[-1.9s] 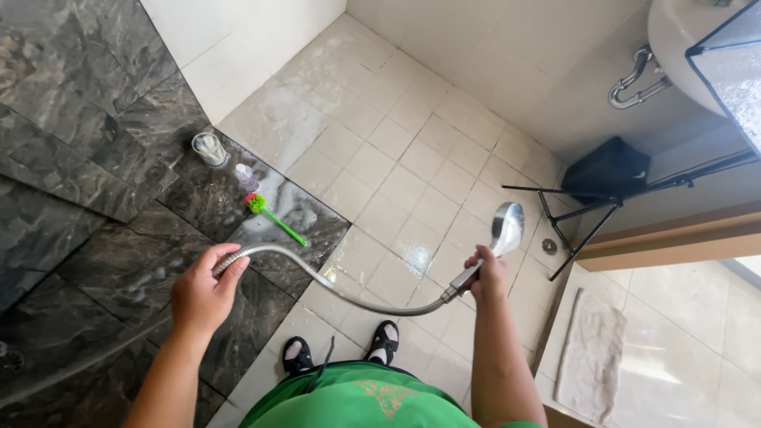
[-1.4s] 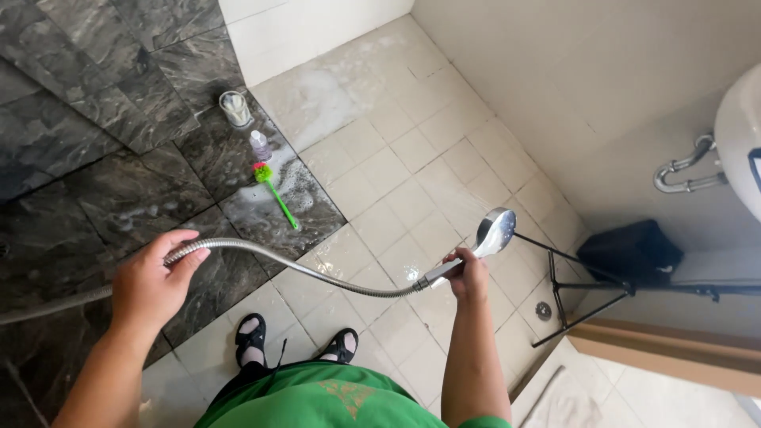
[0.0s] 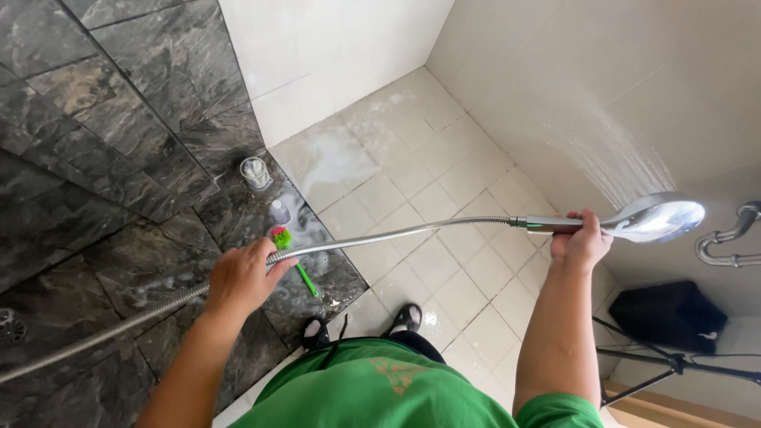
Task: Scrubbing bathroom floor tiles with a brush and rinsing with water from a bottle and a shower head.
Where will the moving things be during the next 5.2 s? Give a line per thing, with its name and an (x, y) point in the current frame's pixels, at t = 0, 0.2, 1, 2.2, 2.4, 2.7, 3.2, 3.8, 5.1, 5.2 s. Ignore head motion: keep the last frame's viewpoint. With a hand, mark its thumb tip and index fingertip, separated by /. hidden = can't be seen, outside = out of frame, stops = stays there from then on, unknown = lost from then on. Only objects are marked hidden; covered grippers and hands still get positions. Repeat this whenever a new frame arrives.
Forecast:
chrome handheld shower head: (644, 220) (602, 205) (593, 196) (486, 155) (498, 165) (464, 176) (574, 206) (590, 216) (589, 197) (585, 198)
flexible metal shower hose: (327, 246) (315, 246) (330, 257) (239, 328) (238, 334) (221, 338) (269, 319) (284, 280) stops
left hand: (294, 260)/(271, 253) (279, 270)/(252, 269) (298, 288)/(270, 298) (212, 370)/(186, 387) (220, 378)/(194, 393) (188, 389)/(164, 405) (239, 357)/(221, 356) (245, 312)/(229, 302) stops
right hand: (587, 212)/(596, 213) (558, 200)/(562, 200) (553, 187)/(551, 188) (451, 173)/(453, 173) (461, 171)/(458, 172) (439, 188)/(439, 191) (530, 193)/(525, 194) (546, 208)/(544, 210) (544, 198)/(540, 197) (541, 198)/(538, 198)

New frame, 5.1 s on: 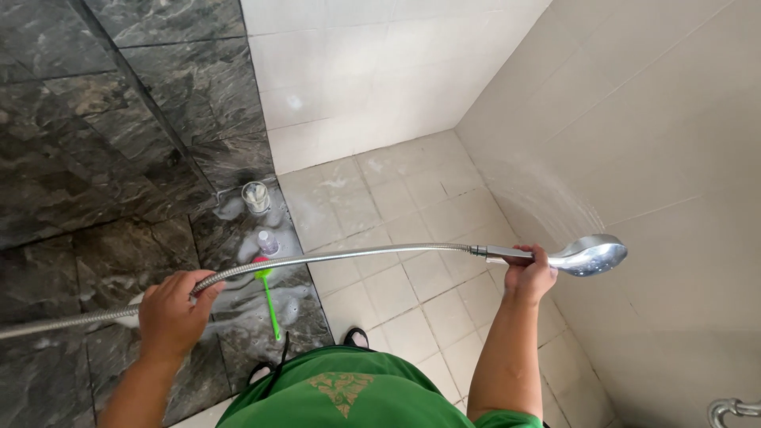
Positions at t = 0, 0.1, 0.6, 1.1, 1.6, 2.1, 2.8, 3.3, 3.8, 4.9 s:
chrome handheld shower head: (580, 256) (577, 257) (539, 245) (481, 227) (480, 219) (510, 239) (491, 268) (451, 245) (461, 198) (341, 263)
flexible metal shower hose: (268, 264) (269, 269) (250, 282) (208, 312) (197, 334) (206, 324) (156, 316) (92, 354) (193, 421) outside
left hand: (223, 286)/(211, 280) (225, 289)/(214, 282) (214, 302)/(202, 296) (174, 343)/(159, 337) (164, 357)/(148, 351) (170, 349)/(155, 342) (125, 336)/(109, 328) (35, 389)/(14, 385) outside/(157, 424) outside
right hand: (536, 249)/(532, 247) (533, 249)/(530, 247) (501, 241)/(500, 240) (454, 236)/(454, 238) (451, 229)/(450, 232) (474, 240)/(474, 242) (461, 270)/(463, 273) (416, 258)/(417, 258) (435, 221)/(438, 220) (336, 283)/(339, 284)

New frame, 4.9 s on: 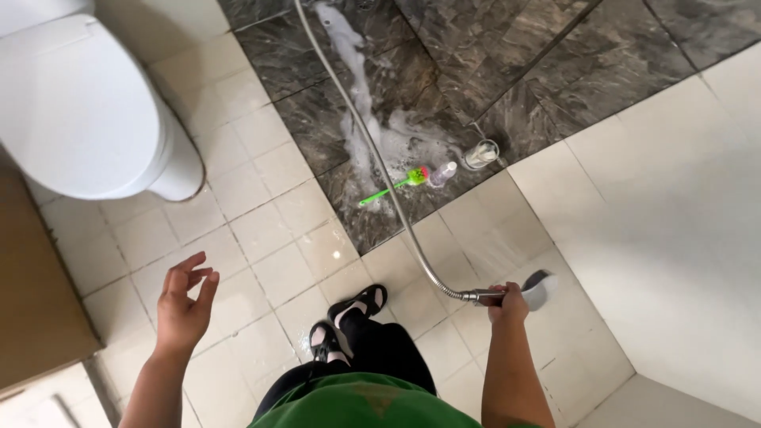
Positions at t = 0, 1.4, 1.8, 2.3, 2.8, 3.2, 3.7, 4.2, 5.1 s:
chrome handheld shower head: (534, 291) (328, 356) outside (296, 406) (285, 384) (251, 419) (296, 336) (333, 322) (310, 290)
flexible metal shower hose: (371, 143) (305, 181) (302, 232) (285, 259) (282, 254) (264, 270) (314, 211) (324, 147) (329, 97)
left hand: (221, 277)/(208, 262) outside outside outside outside outside/(289, 415) (270, 412)/(273, 400) outside (310, 356)/(315, 348)
right hand: (510, 286)/(508, 289) (353, 350)/(343, 336) (339, 405)/(326, 400) (312, 387)/(303, 382) (302, 369)/(292, 362) (274, 404)/(262, 395) (312, 327)/(305, 314) (353, 317)/(349, 307) (335, 292)/(333, 279)

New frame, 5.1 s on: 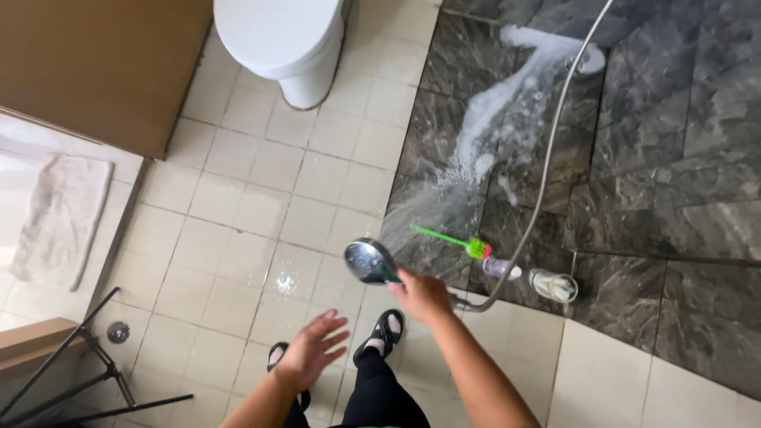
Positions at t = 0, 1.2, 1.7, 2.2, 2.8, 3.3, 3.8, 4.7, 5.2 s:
chrome handheld shower head: (373, 264) (385, 227) (461, 274) (429, 295) (464, 259) (675, 324) (385, 207) (267, 307) (240, 352)
flexible metal shower hose: (553, 133) (631, 75) (597, 111) (665, 98) (539, 101) (665, 145) outside (270, 63) (281, 147)
left hand: (325, 314)/(332, 311) (396, 239)/(413, 242) (323, 269)/(332, 262) (181, 270)/(186, 268) (129, 241)/(134, 240) (155, 248)/(162, 244) (140, 344)/(147, 335) (174, 400)/(181, 385) (198, 300)/(212, 276)
right hand: (391, 287)/(397, 274) (416, 264)/(411, 241) (470, 307)/(493, 308) (454, 323)/(480, 318) (475, 303)/(501, 301) (654, 344)/(615, 345) (418, 230)/(433, 229) (288, 258)/(275, 259) (272, 320)/(249, 312)

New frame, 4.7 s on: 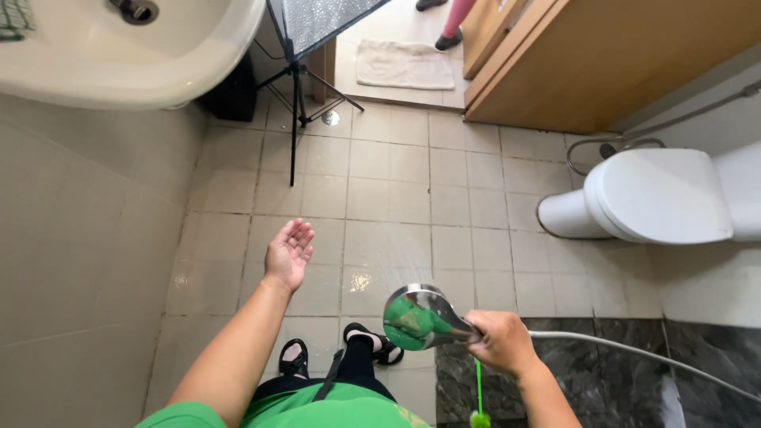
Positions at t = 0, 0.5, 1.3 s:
chrome handheld shower head: (424, 319) (395, 312) (388, 305)
flexible metal shower hose: (648, 354) (630, 399) (652, 398)
left hand: (292, 224)/(300, 223) (374, 224)/(390, 227) (268, 225)/(294, 222)
right hand: (473, 335)/(475, 328) (433, 339)/(443, 327) (422, 330)/(428, 321)

